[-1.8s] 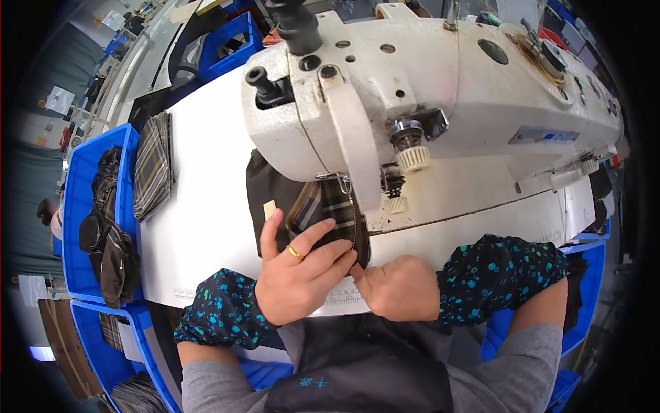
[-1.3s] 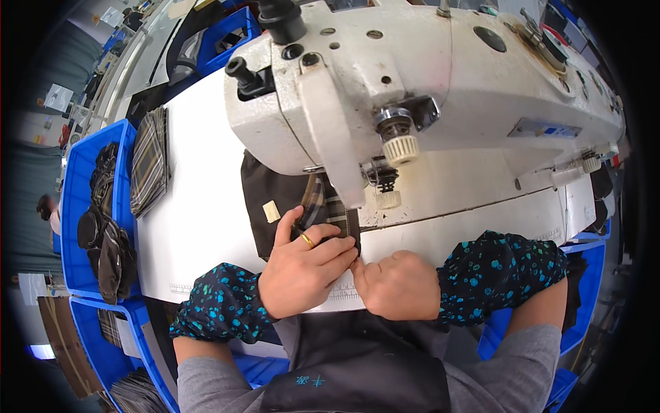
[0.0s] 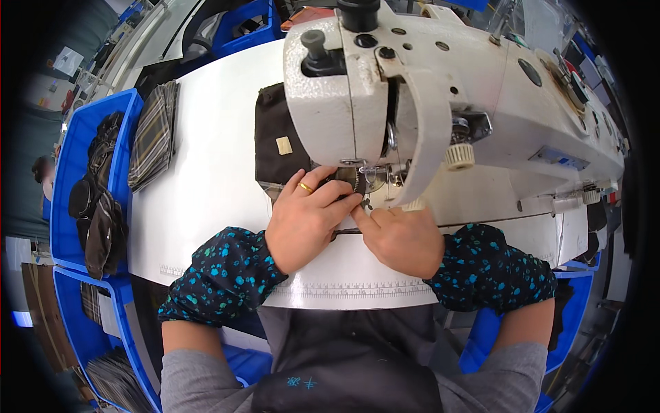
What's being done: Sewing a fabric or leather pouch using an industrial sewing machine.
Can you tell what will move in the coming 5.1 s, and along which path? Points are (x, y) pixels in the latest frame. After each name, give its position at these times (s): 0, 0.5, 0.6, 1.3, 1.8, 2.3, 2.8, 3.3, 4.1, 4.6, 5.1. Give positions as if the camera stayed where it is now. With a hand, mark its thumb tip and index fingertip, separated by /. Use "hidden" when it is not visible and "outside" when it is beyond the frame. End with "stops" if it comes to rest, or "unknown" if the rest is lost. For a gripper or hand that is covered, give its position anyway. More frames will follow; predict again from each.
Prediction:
dark brown zippered pouch with plaid panel: (292, 150) (291, 149) (289, 149) (271, 172) (268, 156) (268, 183) (273, 188) (269, 194) (269, 190) (268, 192) (269, 185)
left hand: (334, 219)/(355, 199) (342, 212)/(354, 194) (345, 209)/(356, 191) (348, 211)/(352, 184) (330, 205)/(345, 192) (344, 221)/(356, 190) (333, 225)/(353, 204) (335, 231)/(350, 212) (339, 218)/(352, 203) (345, 215)/(354, 196) (348, 209)/(358, 187)
right hand: (373, 232)/(358, 211) (374, 225)/(364, 203) (376, 220)/(365, 200) (377, 211)/(369, 200) (350, 247)/(340, 218) (350, 265)/(358, 236) (357, 241)/(358, 217) (360, 255)/(358, 231) (362, 242)/(367, 229) (364, 245)/(361, 223) (364, 235)/(367, 224)

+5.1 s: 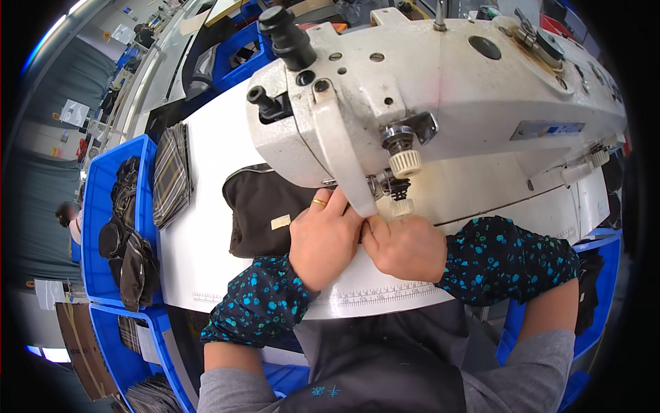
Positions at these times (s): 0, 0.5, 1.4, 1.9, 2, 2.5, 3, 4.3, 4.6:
dark brown zippered pouch with plaid panel: (280, 209) (282, 206) (279, 200) (278, 203) (279, 202) (278, 199) (273, 196) (319, 257) (324, 260)
left hand: (357, 220)/(364, 197) (344, 232)/(359, 215) (346, 214)/(360, 198) (338, 219)/(357, 200) (338, 219)/(358, 201) (340, 222)/(361, 203) (340, 205)/(350, 190) (351, 241)/(348, 229) (362, 240)/(360, 224)
right hand: (377, 242)/(379, 230) (381, 251)/(375, 233) (376, 236)/(373, 222) (371, 238)/(356, 216) (372, 240)/(355, 217) (374, 256)/(362, 238) (375, 255)/(362, 238) (374, 282)/(368, 263) (386, 280)/(381, 262)

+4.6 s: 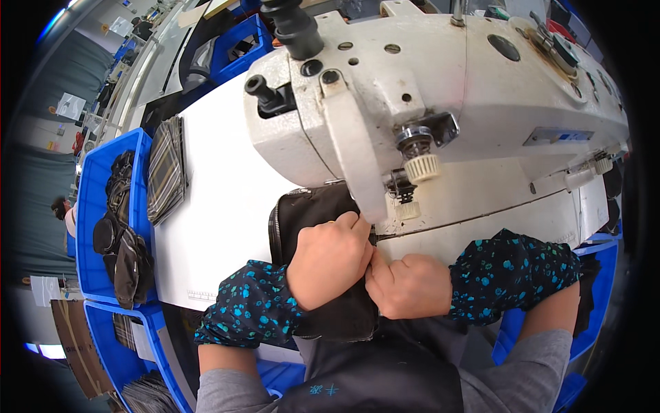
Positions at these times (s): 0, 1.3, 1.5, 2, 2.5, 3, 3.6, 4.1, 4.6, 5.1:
dark brown zippered pouch with plaid panel: (323, 260) (326, 253) (321, 256) (319, 256) (325, 250) (329, 254) (325, 247) (321, 214) (310, 193) (315, 196)
left hand: (363, 240)/(360, 224) (353, 327)/(352, 300) (350, 326)/(337, 296) (329, 320)/(337, 311) (300, 287)/(272, 269) (294, 273)/(291, 244) (366, 288)/(375, 255) (368, 256)/(371, 224) (358, 218)/(357, 198) (346, 252)/(364, 236)
right hand: (386, 281)/(381, 263) (378, 319)/(373, 317) (374, 352)/(339, 323) (378, 323)/(371, 319) (386, 325)/(384, 310) (380, 326)/(384, 313) (383, 331)/(385, 317) (384, 294)/(390, 282) (378, 248)/(379, 235) (387, 252)/(381, 237)

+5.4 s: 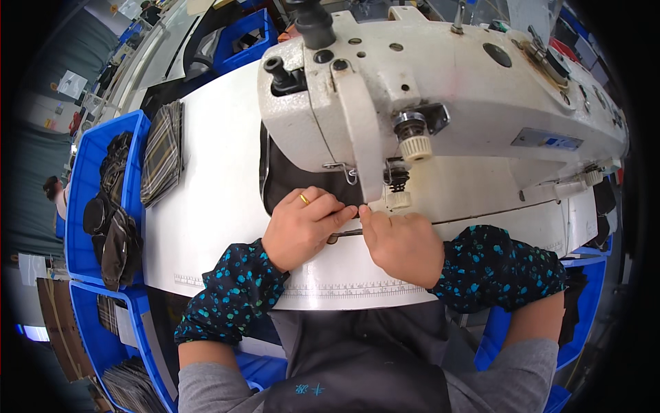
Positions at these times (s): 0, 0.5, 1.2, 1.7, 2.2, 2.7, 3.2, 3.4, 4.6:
dark brown zippered pouch with plaid panel: (304, 181) (275, 161) (322, 260) (561, 313) (558, 318) stops
dark brown zippered pouch: (122, 249) (122, 249) (122, 249) (122, 249) (122, 249) (113, 255) (218, 251) (295, 258) (299, 274)
left hand: (334, 226)/(352, 209) (325, 185)/(337, 174) (371, 326)/(387, 323) (312, 281)/(317, 274) (232, 244)/(227, 233) (131, 243)/(123, 239) (271, 301)/(265, 292) (282, 270)/(281, 256) (176, 150)/(178, 156)
right hand: (375, 229)/(368, 211) (375, 229)/(380, 227) (352, 287)/(347, 263) (561, 331)/(570, 317) (521, 307)/(523, 302) (566, 264)/(570, 262) (391, 290)/(381, 261) (361, 301)/(324, 279) (359, 304)/(330, 298)

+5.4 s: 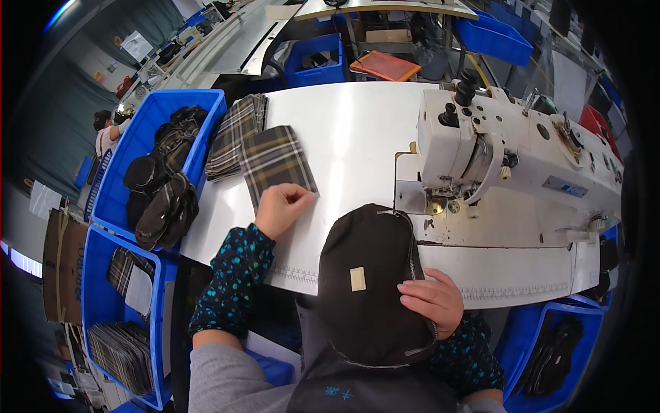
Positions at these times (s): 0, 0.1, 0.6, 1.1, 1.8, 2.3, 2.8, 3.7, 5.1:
dark brown zippered pouch: (375, 285) (389, 280) (363, 281) (367, 292) (373, 368) (360, 366) (270, 242) (330, 245) (373, 210)
plaid fabric panel: (276, 170) (299, 195) (325, 219) (325, 219) (325, 219) (325, 219) (325, 219) (376, 228) (399, 262)
left hand: (311, 196)/(305, 197) (331, 217)/(333, 228) (332, 250)/(345, 235) (339, 272)/(346, 251) (367, 366)/(369, 358) (316, 357)/(327, 349) (218, 251)/(222, 236) (354, 246)/(342, 231) (407, 217)/(405, 202)
right hand: (405, 316)/(402, 299) (417, 308)/(416, 290) (374, 337)/(355, 322) (412, 314)/(415, 308) (376, 356)/(382, 349) (404, 364)/(416, 354) (341, 307)/(346, 279) (399, 271)/(402, 246) (415, 256)/(418, 243)

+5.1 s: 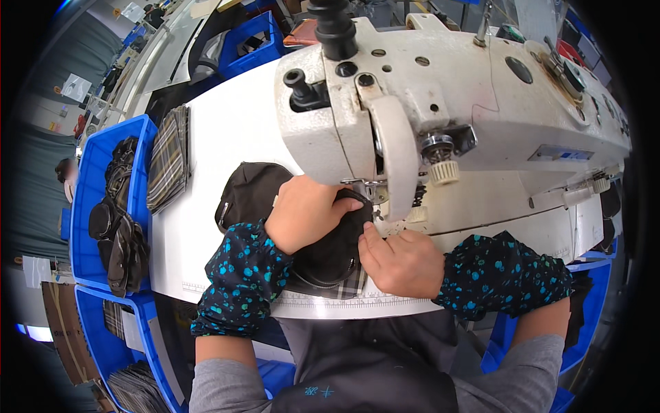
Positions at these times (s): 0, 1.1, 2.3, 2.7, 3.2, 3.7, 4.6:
dark brown zippered pouch: (289, 225) (294, 222) (295, 210) (296, 203) (296, 210) (295, 215) (286, 192)
plaid fabric panel: (332, 284) (334, 277) (326, 262) (342, 253) (349, 253) (282, 252) (271, 229)
left hand: (353, 207)/(349, 189) (353, 198)/(355, 174) (344, 173)/(348, 154) (345, 244)/(351, 227) (337, 240)/(338, 225) (353, 260)/(367, 237) (353, 220)/(369, 200)
right hand: (371, 253)/(372, 237) (380, 242)/(372, 226) (392, 229)/(378, 210) (391, 236)/(384, 220) (382, 269)/(378, 245) (383, 279)/(376, 261) (380, 246)/(372, 225)

